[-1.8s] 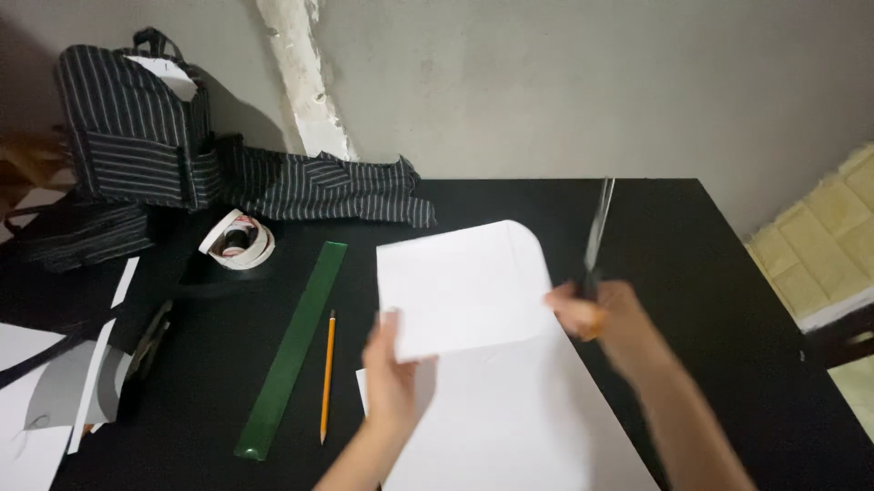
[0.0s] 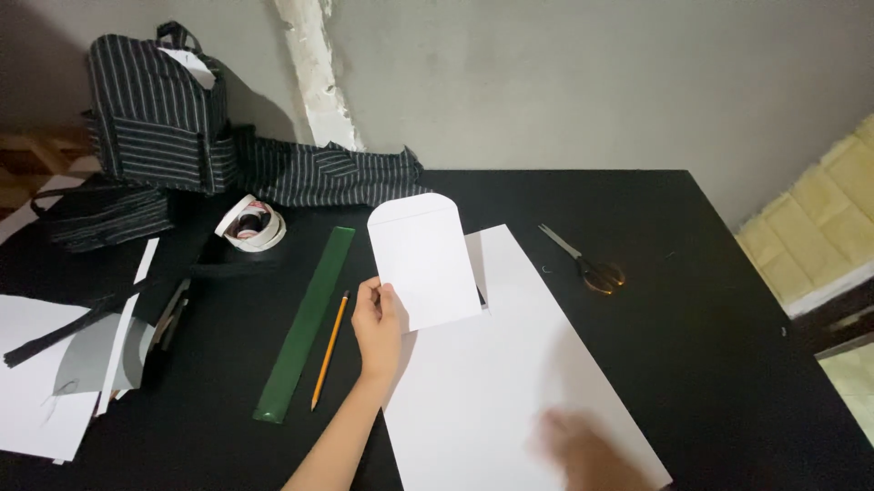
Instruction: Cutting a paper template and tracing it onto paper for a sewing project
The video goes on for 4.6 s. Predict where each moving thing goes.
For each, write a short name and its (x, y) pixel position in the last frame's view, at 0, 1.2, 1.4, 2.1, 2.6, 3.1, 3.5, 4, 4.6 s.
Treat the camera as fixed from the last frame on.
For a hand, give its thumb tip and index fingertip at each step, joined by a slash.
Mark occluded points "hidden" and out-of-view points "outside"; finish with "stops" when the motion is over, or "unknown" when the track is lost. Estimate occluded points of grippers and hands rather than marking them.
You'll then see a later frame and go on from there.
white paper template with rounded top: (425, 262) (410, 258) (414, 255) (497, 274) (526, 289) (554, 304) (559, 262) (557, 277) (557, 277)
black pinstriped fabric: (328, 175) (328, 175) (328, 175) (341, 176) (374, 90) (514, 189) (493, 335) (493, 318) (486, 30)
left hand: (385, 287)/(391, 285) (392, 286)/(392, 284) (397, 285)/(400, 286) (379, 204)/(372, 191) (360, 53)/(346, 55) (446, 268)/(435, 244) (404, 302)/(412, 264) (403, 194)/(435, 173) outside

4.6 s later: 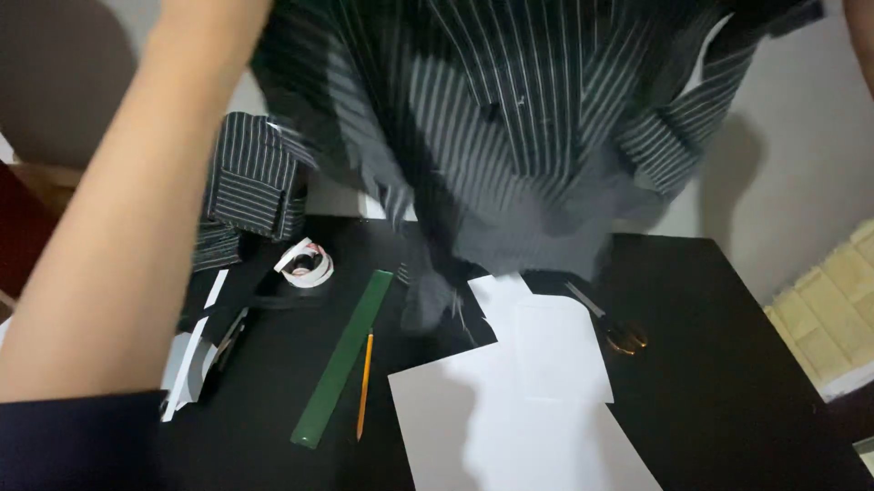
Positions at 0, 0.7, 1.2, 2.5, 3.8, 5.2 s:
white paper template with rounded top: (560, 349) (560, 349) (560, 349) (566, 321) (575, 337) (525, 365)
black pinstriped fabric: (512, 123) (396, 314) (384, 312) (314, 334) stops
large white paper sheet with cut-out corner: (505, 430) (505, 430) (505, 430) (505, 430) (525, 442) (575, 364)
left hand: (310, 43)/(337, 39) (213, 403)/(243, 351) (468, 415)/(478, 384) (445, 390)/(437, 338) (517, 366)/(515, 331) (491, 442)/(478, 395)
right hand: (804, 45)/(806, 38) (574, 429)/(545, 400) (502, 427)/(480, 391) (606, 364)/(601, 392) (610, 368)/(597, 381) (560, 383)/(562, 376)

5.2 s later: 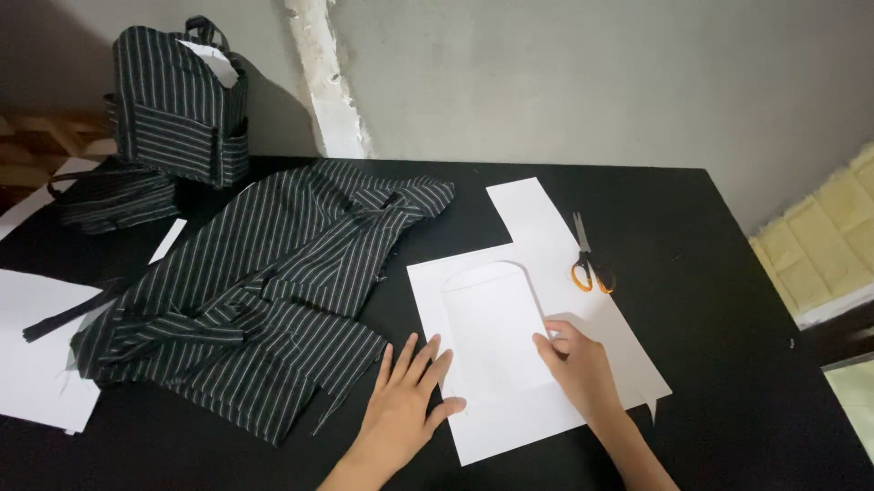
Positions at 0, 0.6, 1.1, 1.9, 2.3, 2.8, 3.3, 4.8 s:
white paper template with rounded top: (494, 329) (491, 357) (475, 350) (462, 350) stops
large white paper sheet with cut-out corner: (553, 316) (530, 301) stops
left hand: (462, 401)/(449, 354) (506, 479)/(510, 466) (440, 414)/(447, 377) (424, 391)/(433, 360) (432, 400)/(431, 361) (431, 399)/(430, 359) (430, 399)/(428, 362) (438, 401)/(429, 362)
right hand: (536, 337)/(540, 328) (540, 331)/(537, 346) (511, 377)/(521, 328) (492, 386)/(522, 324) (489, 388)/(515, 329) (489, 389)/(508, 330) (490, 391)/(507, 330) (520, 371)/(512, 340)

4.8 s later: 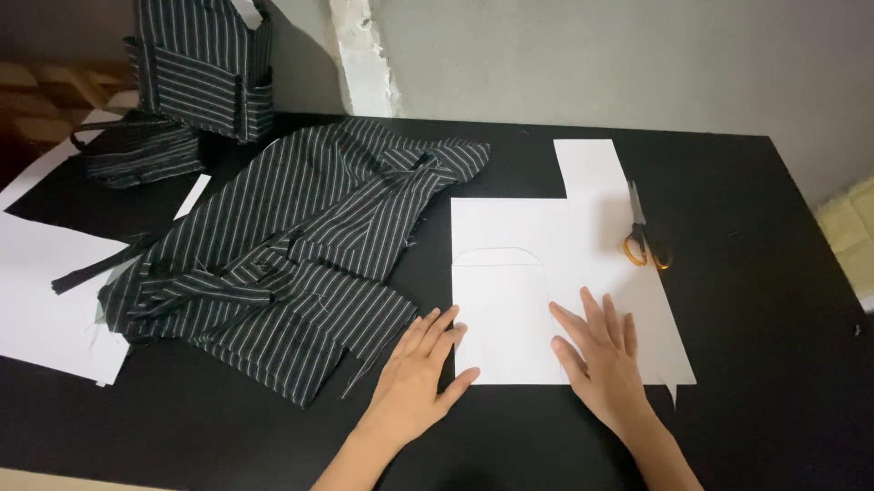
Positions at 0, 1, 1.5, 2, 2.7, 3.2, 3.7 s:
left hand: (476, 370)/(465, 329) (475, 371)/(465, 330) (474, 370)/(465, 330) (475, 369)/(466, 329) (469, 363)/(466, 328) (469, 350)/(474, 320) (540, 324)/(526, 277)

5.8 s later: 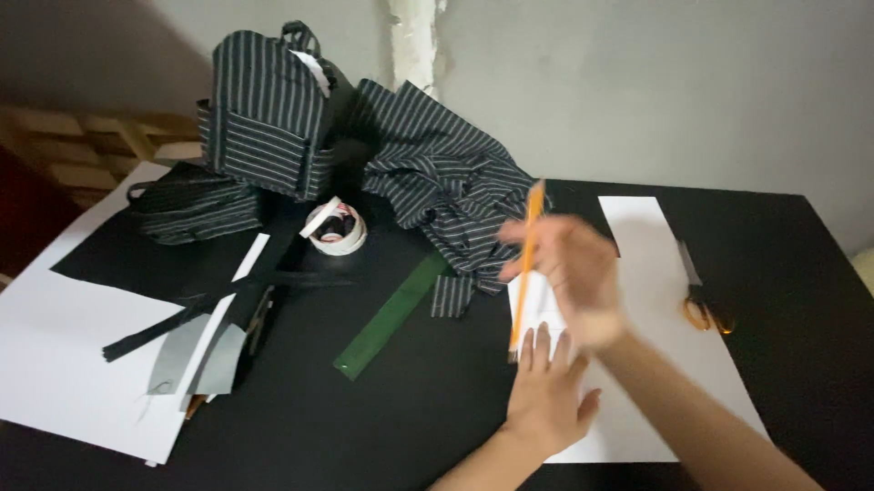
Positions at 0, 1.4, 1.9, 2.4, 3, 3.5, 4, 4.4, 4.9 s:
orange pencil: (526, 270) (542, 265) (544, 265) (555, 261) (590, 257) (622, 263) (641, 279) (653, 294) (665, 310)
right hand: (565, 257)/(528, 242) (504, 274)/(536, 293) (508, 271)/(539, 291) (520, 265)/(549, 285) (555, 263)/(582, 284) (584, 266)/(619, 286) (600, 277)/(634, 301) (611, 288)/(648, 316) (617, 300)/(658, 325)

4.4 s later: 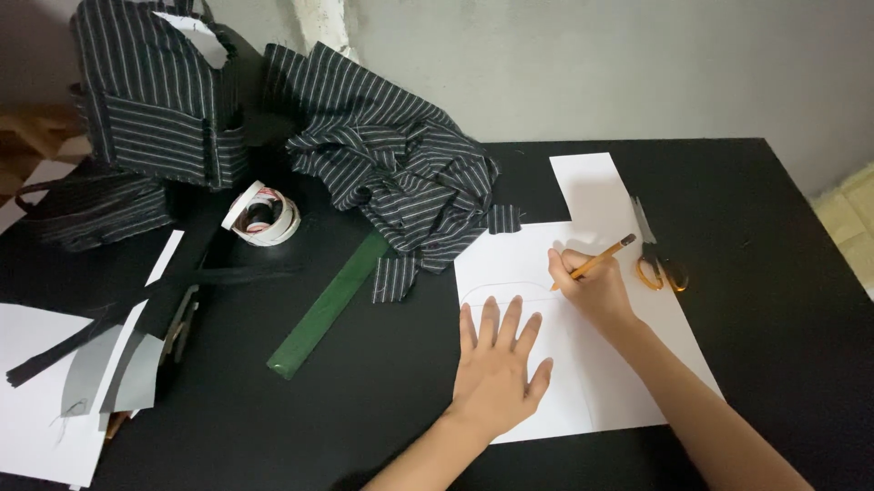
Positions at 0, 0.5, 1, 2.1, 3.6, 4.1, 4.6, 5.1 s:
white paper template with rounded top: (523, 359) (524, 361) (522, 361) (528, 371) (387, 393) (392, 388) (383, 419) (527, 364)
orange pencil: (594, 262) (606, 278) (615, 296) (665, 441) (716, 384) (811, 416) (822, 426) (598, 341)
left hand: (550, 363)/(538, 314) (550, 364)/(538, 315) (551, 366)/(538, 317) (552, 373)/(540, 325) (378, 366)/(352, 329) (397, 367)/(354, 308) (359, 366)/(350, 346) (486, 323)/(464, 297)
right hand: (552, 259)/(588, 286) (559, 271)/(599, 295) (563, 285)/(596, 316) (598, 407)/(625, 448) (712, 355)/(645, 370) (805, 391)/(717, 403) (755, 381)/(705, 396) (563, 333)/(566, 305)

